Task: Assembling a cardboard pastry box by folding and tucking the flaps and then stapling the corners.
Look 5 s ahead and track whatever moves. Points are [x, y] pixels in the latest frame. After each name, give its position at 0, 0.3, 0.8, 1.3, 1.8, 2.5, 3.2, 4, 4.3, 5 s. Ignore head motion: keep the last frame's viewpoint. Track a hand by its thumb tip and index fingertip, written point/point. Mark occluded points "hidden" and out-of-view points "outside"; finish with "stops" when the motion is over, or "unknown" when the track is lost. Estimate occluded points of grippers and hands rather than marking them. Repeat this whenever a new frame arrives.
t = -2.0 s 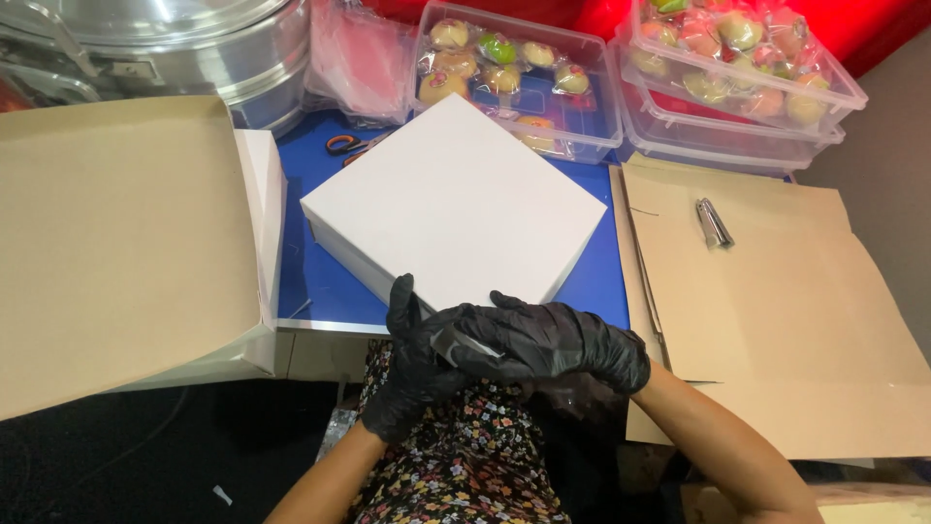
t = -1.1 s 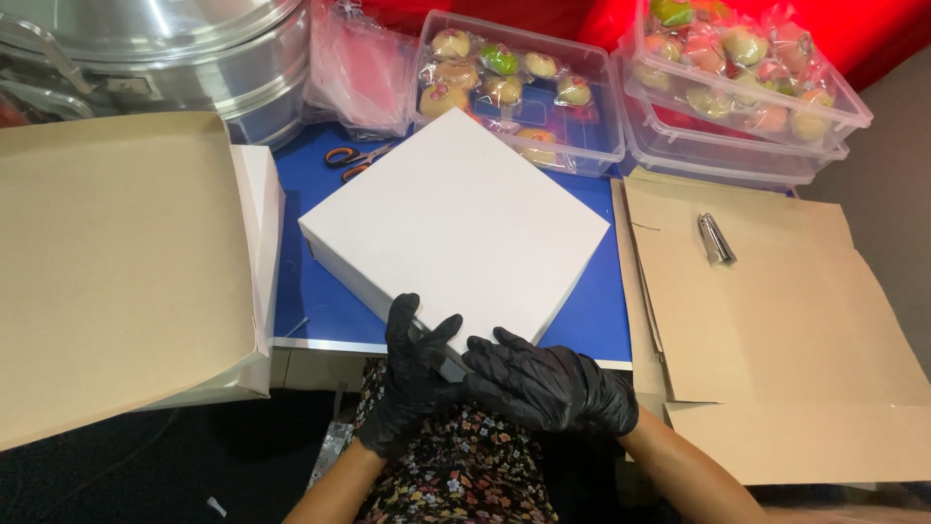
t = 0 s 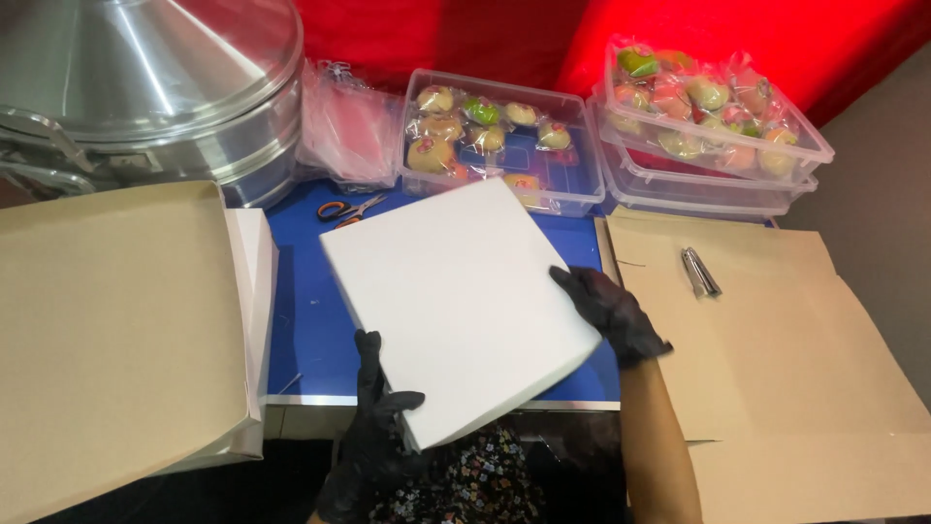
white cardboard pastry box: [458, 303] [516, 286] [505, 282] [509, 267] [515, 258] [513, 261] [503, 281] [516, 286] [517, 278] [494, 296]
left hand: [445, 436]/[422, 376] [389, 349]/[392, 310] [417, 211]/[420, 184] [439, 202]/[433, 161] [391, 343]/[384, 284] [387, 321]/[394, 288] [415, 180]/[423, 167] [416, 179]/[428, 166] [497, 187]/[493, 161] [592, 188]/[575, 190]
right hand: [555, 270]/[561, 268] [599, 304]/[612, 309] [594, 214]/[608, 205] [594, 201]/[603, 176] [372, 322]/[373, 303] [369, 328]/[388, 308] [438, 154]/[455, 172] [428, 166]/[439, 164] [555, 151]/[567, 173] [573, 203]/[571, 199]

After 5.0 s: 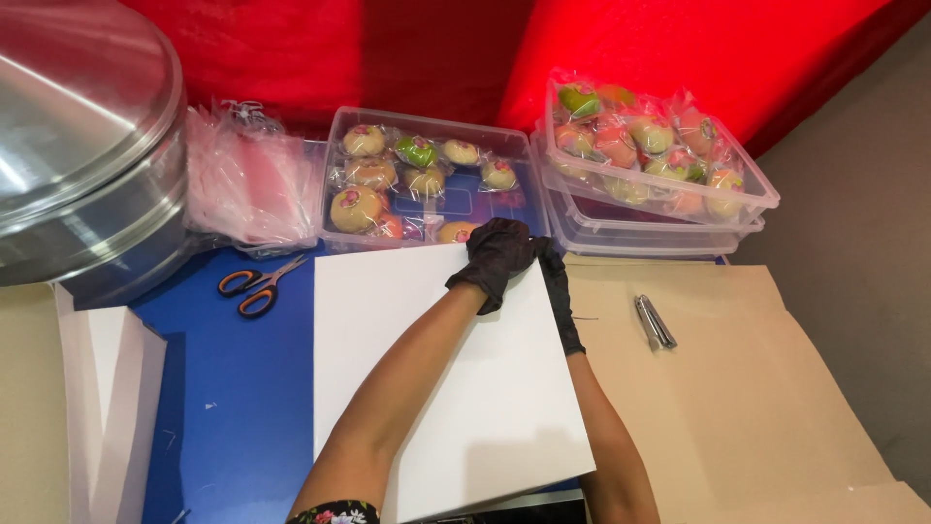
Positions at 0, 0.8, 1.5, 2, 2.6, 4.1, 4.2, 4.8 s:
white cardboard pastry box: [444, 367] [441, 371] [440, 382] [449, 398] [451, 418] [470, 428] [469, 428] [466, 440]
left hand: [542, 245]/[525, 243] [545, 249]/[529, 248] [447, 229]/[466, 232] [376, 239]/[394, 235] [377, 281]/[390, 269] [369, 284]/[391, 266] [370, 284]/[392, 265] [395, 302]/[403, 280]
right hand: [524, 258]/[522, 251] [547, 262]/[539, 247] [490, 260]/[494, 247] [412, 252]/[424, 261] [386, 272]/[401, 260] [419, 261]/[430, 255] [383, 267]/[418, 284] [379, 286]/[387, 273]

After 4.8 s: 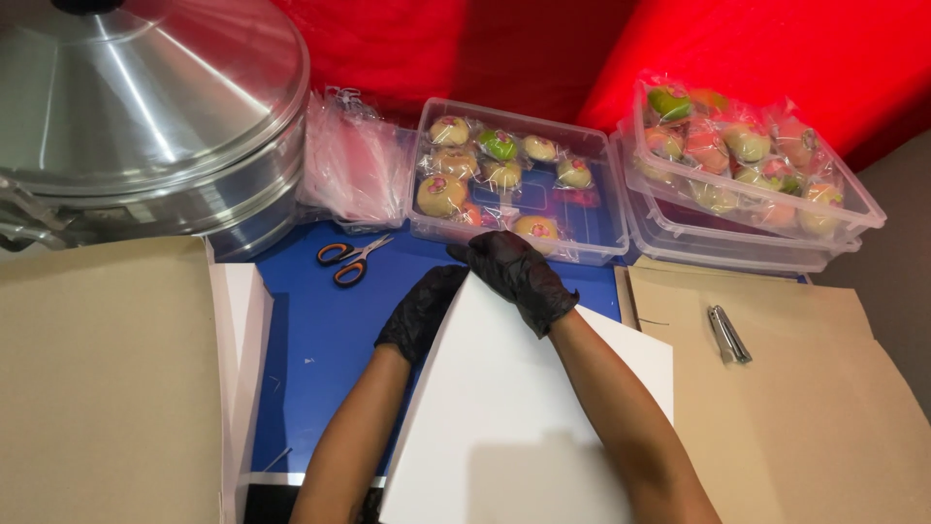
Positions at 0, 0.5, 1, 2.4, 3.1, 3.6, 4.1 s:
white cardboard pastry box: [527, 415] [531, 427] [537, 418] [553, 429] [554, 438] [528, 408] [526, 405]
left hand: [469, 280]/[476, 261] [452, 275]/[471, 260] [495, 285]/[485, 269] [460, 292]/[478, 291] [474, 326]/[482, 287] [466, 287]/[474, 267] [439, 284]/[447, 268]
right hand: [459, 263]/[464, 253] [454, 258]/[474, 275] [477, 233]/[488, 194] [469, 289]/[484, 284] [456, 295]/[477, 298] [445, 254]/[464, 270] [437, 255]/[449, 263]

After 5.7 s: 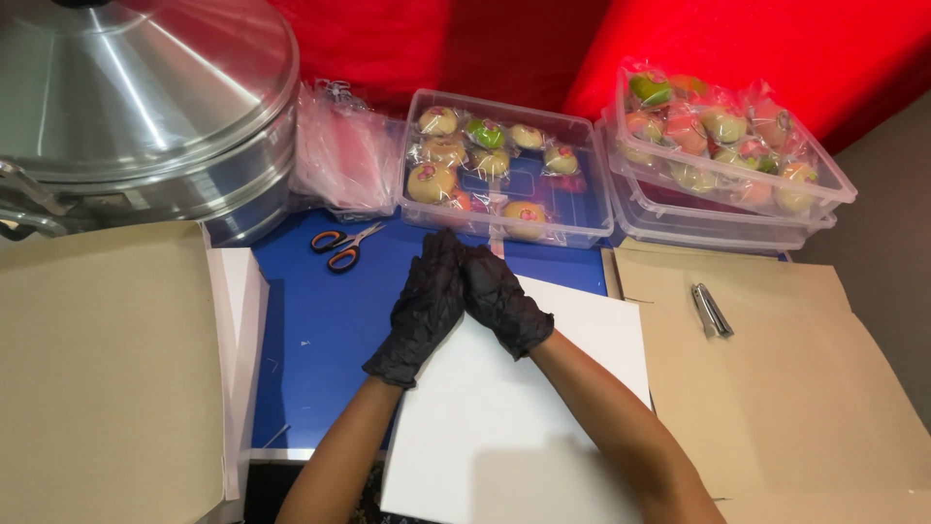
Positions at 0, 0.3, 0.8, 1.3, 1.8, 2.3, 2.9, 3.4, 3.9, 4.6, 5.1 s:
white cardboard pastry box: [519, 390] [525, 394] [526, 395] [517, 372] [495, 340] [493, 330] [493, 319] [498, 329] [493, 321] [499, 325] [502, 323]
left hand: [469, 286]/[458, 246] [481, 291]/[475, 244] [505, 351]/[494, 296] [506, 414]/[494, 340] [507, 404]/[489, 338] [491, 316]/[485, 273] [486, 278]/[464, 237] [485, 380]/[483, 328] [496, 263]/[494, 227] [432, 362]/[418, 310] [379, 364]/[400, 332]
right hand: [452, 278]/[452, 252] [519, 274]/[515, 233] [547, 364]/[566, 290] [501, 470]/[497, 360] [494, 433]/[498, 355] [491, 347]/[494, 291] [499, 299]/[527, 253] [489, 435]/[504, 350] [495, 289]/[497, 241] [577, 392]/[583, 338] [608, 375]/[607, 343]

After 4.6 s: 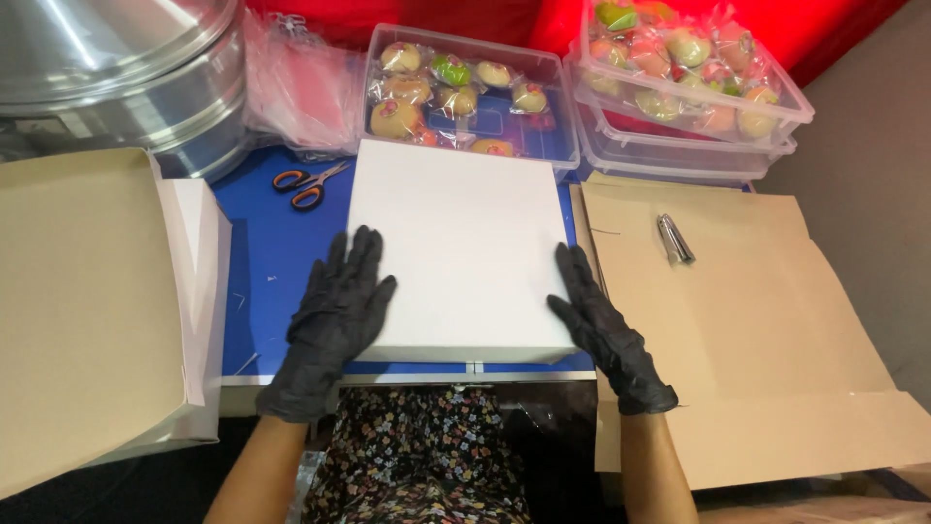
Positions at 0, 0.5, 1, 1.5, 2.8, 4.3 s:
white cardboard pastry box: [460, 245] [463, 245] [467, 236] [466, 238] [462, 230] [481, 252]
shallow cardboard tray with brown inside: [76, 306] [76, 306] [76, 306] outside [408, 63] [417, 77]
left hand: [394, 282]/[379, 235] [343, 288]/[364, 260] [378, 253]/[354, 251] [352, 305]/[364, 259] [366, 269]/[360, 240] [374, 255]/[390, 269]
right hand: [537, 304]/[543, 255] [568, 288]/[568, 262] [557, 235]/[615, 183] [124, 424]/[96, 432] [459, 141]/[455, 112] [576, 264]/[578, 243]

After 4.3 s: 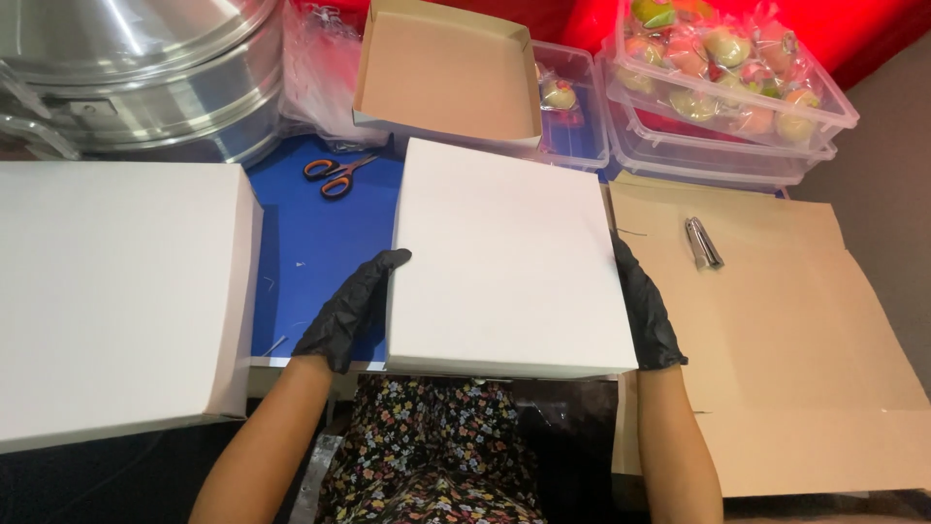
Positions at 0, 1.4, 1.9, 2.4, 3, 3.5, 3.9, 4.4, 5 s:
white cardboard pastry box: [509, 255] outside [0, 283] [187, 200] stops
shallow cardboard tray with brown inside: [448, 76] [448, 76] [448, 76] [448, 76] [448, 76] [452, 78] [440, 29] [68, 235] [147, 229]
small metal stapler: [703, 243] [703, 243] [703, 243] [703, 243] [703, 243] [703, 243] [703, 243] [703, 243] [664, 229]
left hand: [403, 252]/[416, 266] outside outside [244, 365]/[256, 319] [536, 239]/[533, 219] [501, 232]/[508, 215] [510, 241]/[509, 217] stops
right hand: [603, 271]/[605, 249] [192, 174]/[192, 123] [170, 163]/[180, 117] [432, 215]/[434, 178] [638, 219]/[650, 200] [468, 152]/[460, 137] [487, 87]/[483, 60] [154, 374]/[116, 350] [649, 204]/[680, 186]

